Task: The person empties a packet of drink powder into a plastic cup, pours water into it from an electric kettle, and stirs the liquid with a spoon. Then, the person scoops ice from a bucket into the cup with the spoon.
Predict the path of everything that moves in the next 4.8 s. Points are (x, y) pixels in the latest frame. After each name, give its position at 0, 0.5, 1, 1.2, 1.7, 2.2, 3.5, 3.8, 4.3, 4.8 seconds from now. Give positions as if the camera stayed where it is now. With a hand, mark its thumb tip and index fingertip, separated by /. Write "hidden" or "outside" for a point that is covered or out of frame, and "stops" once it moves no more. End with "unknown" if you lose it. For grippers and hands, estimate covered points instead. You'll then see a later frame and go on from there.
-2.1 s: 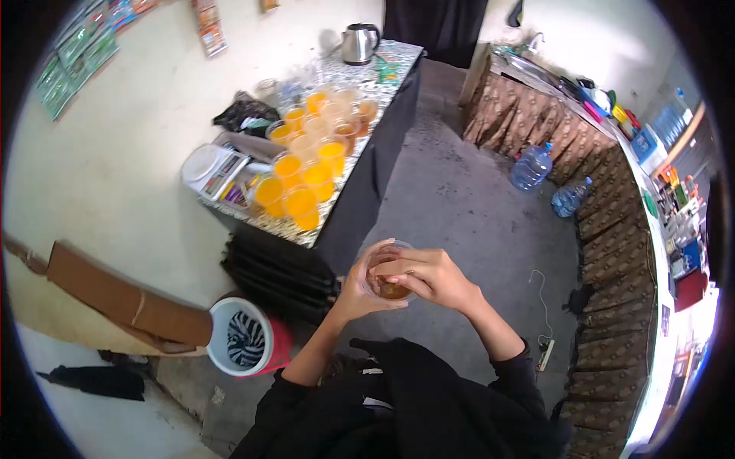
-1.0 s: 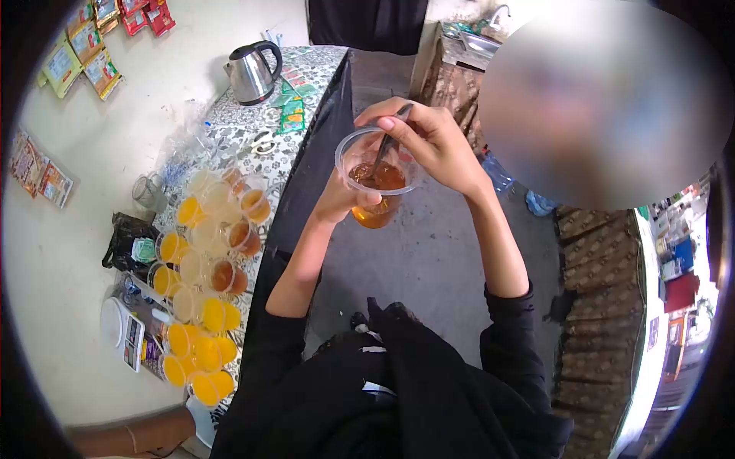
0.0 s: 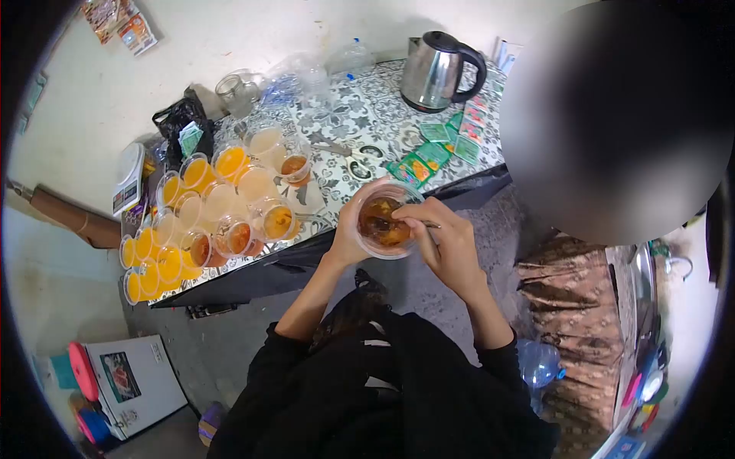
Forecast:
clear plastic cup of brown drink: (387, 220) (382, 176) (376, 179) (349, 196) (318, 197) stops
metal spoon: (404, 223) (384, 165) (377, 166) (352, 177) (323, 175) (314, 175) (402, 137) (465, 123) (467, 125) hidden
left hand: (406, 255)/(386, 179) (403, 208)/(376, 149) (398, 205)/(361, 159) (374, 212)/(333, 183) (345, 204)/(298, 193) (337, 213)/(305, 204) (366, 218)/(356, 202) (392, 198)/(387, 182) (354, 113)/(322, 110) (336, 104)/(300, 102)
right hand: (406, 227)/(399, 211) (399, 175)/(387, 165) (389, 179)/(376, 174) (367, 190)/(354, 184) (332, 180)/(321, 177) (324, 172)/(314, 172) (443, 157)/(436, 154) (478, 155)/(475, 145) (467, 157)/(470, 137) (317, 84)/(311, 61)

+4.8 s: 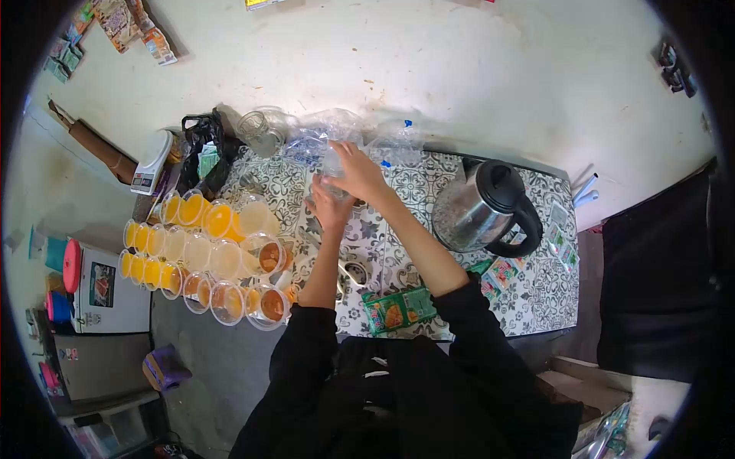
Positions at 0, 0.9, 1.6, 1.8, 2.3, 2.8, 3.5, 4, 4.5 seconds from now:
clear plastic cup: (334, 187) (342, 177) (393, 255) (395, 260) (388, 269) stops
stack of clear plastic cups: (334, 161) (362, 136) (340, 169) stops
drink powder packet: (438, 278) (438, 278) (438, 278) (437, 277) (456, 272) (445, 251) (389, 243) (386, 242) (384, 242)
left hand: (356, 192)/(316, 176) (362, 197)/(311, 174) (399, 277)/(375, 231) (399, 276)/(378, 238) (393, 294)/(338, 243) (435, 250)/(435, 240) (370, 252)/(365, 249) stops
right hand: (326, 178)/(332, 142) (346, 145)/(368, 116) (442, 284)/(447, 268) (446, 296)/(447, 272) (459, 280)/(461, 272) (446, 269)/(455, 249) (409, 256)/(410, 242) (406, 254)/(407, 244) (404, 254)/(403, 244)

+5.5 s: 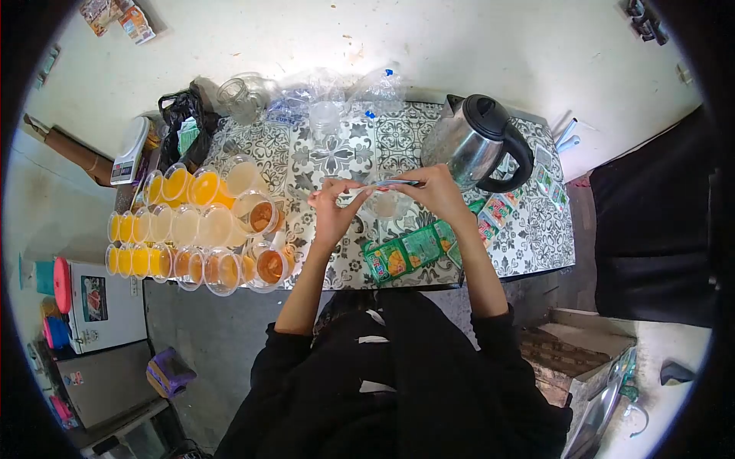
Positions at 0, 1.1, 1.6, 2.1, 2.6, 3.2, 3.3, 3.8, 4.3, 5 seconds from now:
drink powder packet: (385, 185) (388, 184) (389, 184) (387, 187) (393, 180) (279, 138) (225, 130) (185, 134) stops
steel electric kettle: (474, 142) (474, 142) (474, 142) (474, 142) (474, 142) (474, 142) (474, 142) (474, 142) (465, 145) (460, 147)
left hand: (365, 195)/(357, 187) (366, 197)/(362, 188) (367, 195)/(361, 188) (369, 196)/(359, 189) (376, 188)/(369, 180) (259, 142)/(252, 138) (207, 134)/(203, 128) (183, 140)/(159, 133) (310, 40)/(304, 17) (403, 229)/(350, 174)
right hand: (395, 187)/(393, 177) (397, 190)/(399, 183) (401, 190)/(402, 178) (400, 192)/(403, 184) (405, 193)/(411, 184) (313, 137)/(306, 128) (276, 143)/(272, 127) (263, 153)/(258, 142) (477, 137)/(508, 125) (501, 159)/(519, 143)

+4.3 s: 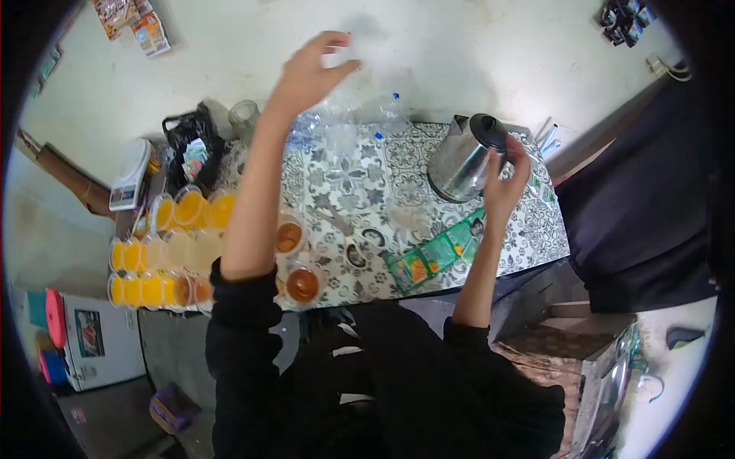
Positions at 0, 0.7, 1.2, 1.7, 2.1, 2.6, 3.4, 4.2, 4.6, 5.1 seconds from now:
steel electric kettle: (467, 158) (461, 161) (488, 204) (485, 210) (483, 205) (486, 204) (490, 202) (491, 203) (494, 193) (455, 152)
left hand: (357, 65)/(346, 42) (427, 236)/(377, 190) (427, 228)/(395, 190) unknown
right hand: (492, 150)/(515, 138) (505, 167)/(518, 152) (529, 198)/(534, 164) (508, 198)/(500, 167) (500, 191)/(489, 162) (502, 188)/(491, 158) (506, 186)/(494, 155) (510, 188)/(500, 154) (524, 174)/(529, 143) (489, 150)/(500, 139)

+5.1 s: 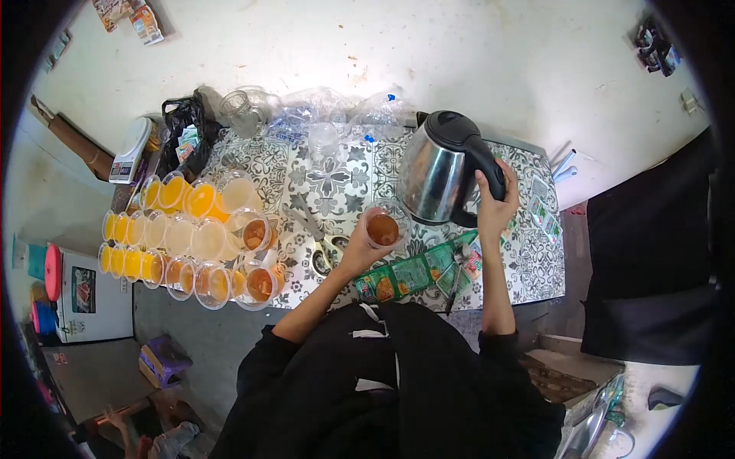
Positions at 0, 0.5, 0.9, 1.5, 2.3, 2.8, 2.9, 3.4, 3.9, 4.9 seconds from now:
metal spoon: (456, 282) (456, 282) (456, 282) (456, 282) (456, 282) (456, 282) (456, 282) (456, 282) (462, 279) (386, 215)
steel electric kettle: (446, 168) (444, 165) (468, 204) (459, 226) (468, 219) (447, 163) (441, 157) stops
left hand: (396, 245)/(381, 213) (397, 244)/(378, 209) (396, 246)/(378, 205) (398, 245)/(378, 207) (397, 246)/(380, 208) (397, 246)/(381, 211) (399, 245)/(383, 212) (399, 251)/(369, 201) (400, 251)/(358, 189) (400, 245)/(389, 200)
right hand: (478, 172)/(494, 161) (476, 167)/(491, 153) (504, 201)/(510, 163) (470, 228)/(454, 193) (500, 205)/(511, 165) (480, 168)/(497, 156) (477, 165)/(494, 155) (466, 271)/(461, 258) (466, 295)/(451, 288) (406, 233)/(394, 226)

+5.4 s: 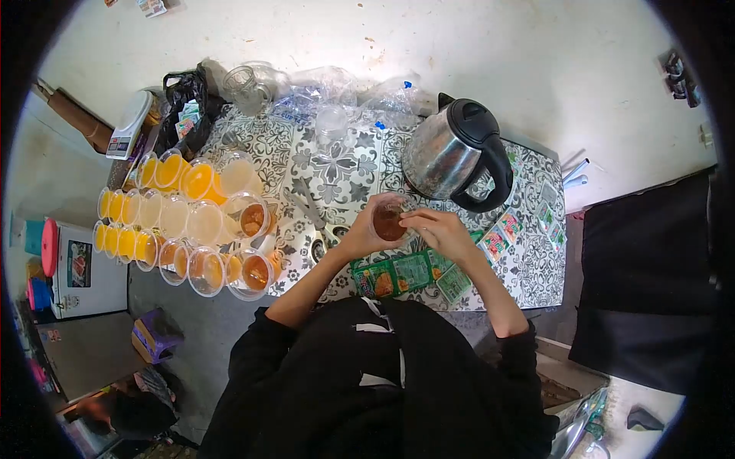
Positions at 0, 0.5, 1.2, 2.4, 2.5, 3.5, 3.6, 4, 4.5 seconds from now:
metal spoon: (397, 218) (399, 217) (401, 231) (397, 226) (404, 218) (396, 229) (404, 233) (396, 235) (397, 240)
right hand: (414, 228)/(403, 221) (411, 230)/(403, 221) (415, 238)/(406, 231) (403, 235)/(395, 227) (407, 230)/(399, 220) (404, 234)/(395, 223) (411, 233)/(401, 221) (403, 231)/(395, 223) (401, 242)/(392, 232)

